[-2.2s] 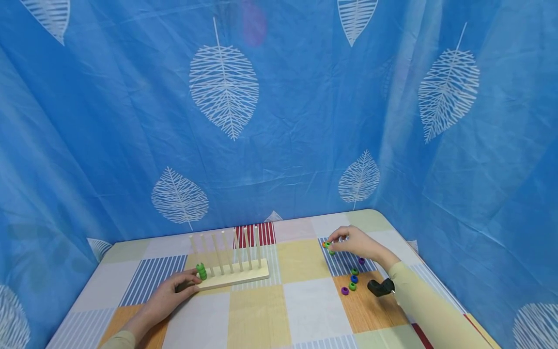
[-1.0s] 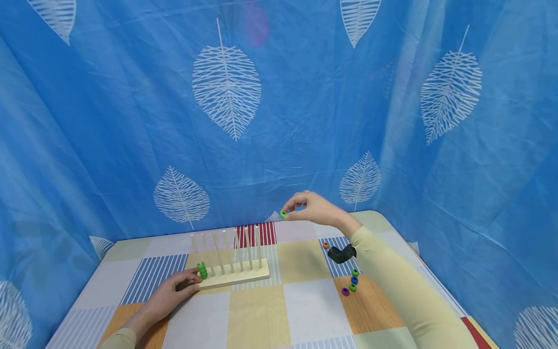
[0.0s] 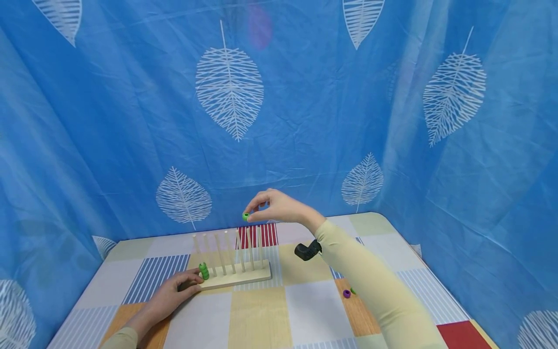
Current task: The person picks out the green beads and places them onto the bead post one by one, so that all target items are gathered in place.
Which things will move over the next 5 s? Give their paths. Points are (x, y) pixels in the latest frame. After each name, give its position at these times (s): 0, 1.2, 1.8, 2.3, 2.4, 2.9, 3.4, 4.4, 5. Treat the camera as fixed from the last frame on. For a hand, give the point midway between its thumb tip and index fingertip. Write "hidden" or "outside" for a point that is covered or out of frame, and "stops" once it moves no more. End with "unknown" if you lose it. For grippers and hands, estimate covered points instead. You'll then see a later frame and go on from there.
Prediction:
green bead: (246, 216) (211, 223) (200, 228) (193, 225) (193, 225) (191, 228) (192, 231) (201, 256) (201, 256)
right hand: (247, 218) (213, 226) (202, 230) (197, 228) (196, 228) (193, 231) (194, 234) (193, 235) (201, 226)

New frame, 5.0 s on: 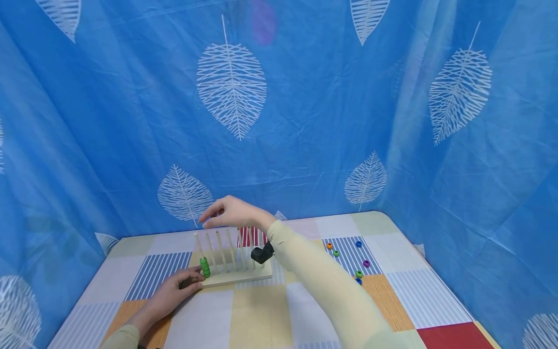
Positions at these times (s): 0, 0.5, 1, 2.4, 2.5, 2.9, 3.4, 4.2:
right hand: (202, 225) (240, 216) (274, 217) (330, 245) (332, 247) (338, 251) stops

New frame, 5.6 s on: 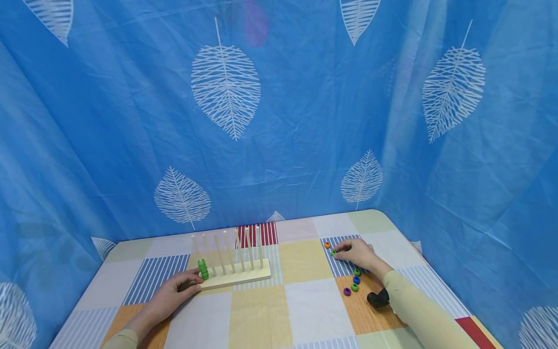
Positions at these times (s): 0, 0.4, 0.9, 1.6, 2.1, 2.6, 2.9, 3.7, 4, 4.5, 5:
green bead: (334, 254) (334, 254) (334, 254) (335, 251) (326, 238) (310, 221) (295, 217) (272, 214) (263, 215) (253, 216) (241, 217)
right hand: (336, 255) (336, 255) (336, 255) (336, 252) (329, 239) (313, 223) (298, 219) (273, 216) (265, 217) (254, 219) (243, 219)

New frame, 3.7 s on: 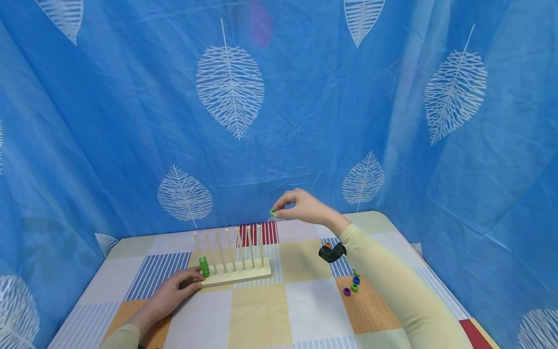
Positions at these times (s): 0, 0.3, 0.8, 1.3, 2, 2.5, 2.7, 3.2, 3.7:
green bead: (274, 213) (264, 213) (255, 215) (243, 215) (231, 217) (217, 219) (215, 219) (206, 224) (197, 230)
right hand: (275, 215) (267, 216) (256, 217) (245, 218) (232, 220) (219, 221) (216, 221) (207, 226) (198, 230)

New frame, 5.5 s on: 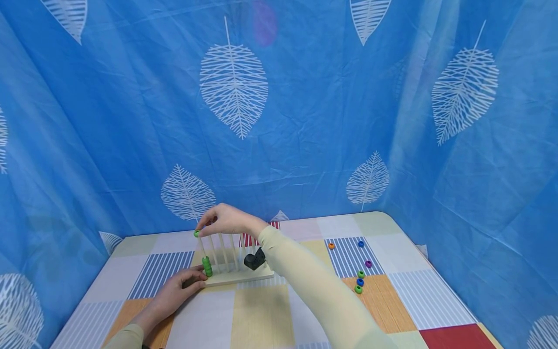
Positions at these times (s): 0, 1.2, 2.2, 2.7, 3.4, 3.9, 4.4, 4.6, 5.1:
green bead: (197, 234) (205, 256) stops
right hand: (198, 235) (254, 219) (326, 236) (346, 255) (365, 272) stops

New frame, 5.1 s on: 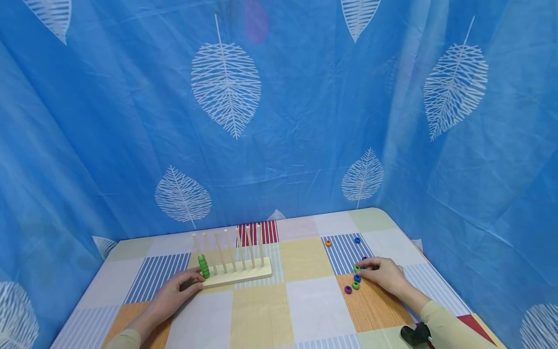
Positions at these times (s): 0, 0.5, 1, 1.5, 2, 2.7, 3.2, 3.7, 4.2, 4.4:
green bead: (357, 269) (358, 269) (357, 260) (353, 235) (340, 218) (315, 206) (297, 202) (277, 199) (256, 197) (247, 197)
right hand: (360, 271) (360, 270) (360, 261) (356, 237) (343, 222) (317, 208) (299, 204) (279, 201) (258, 199) (249, 200)

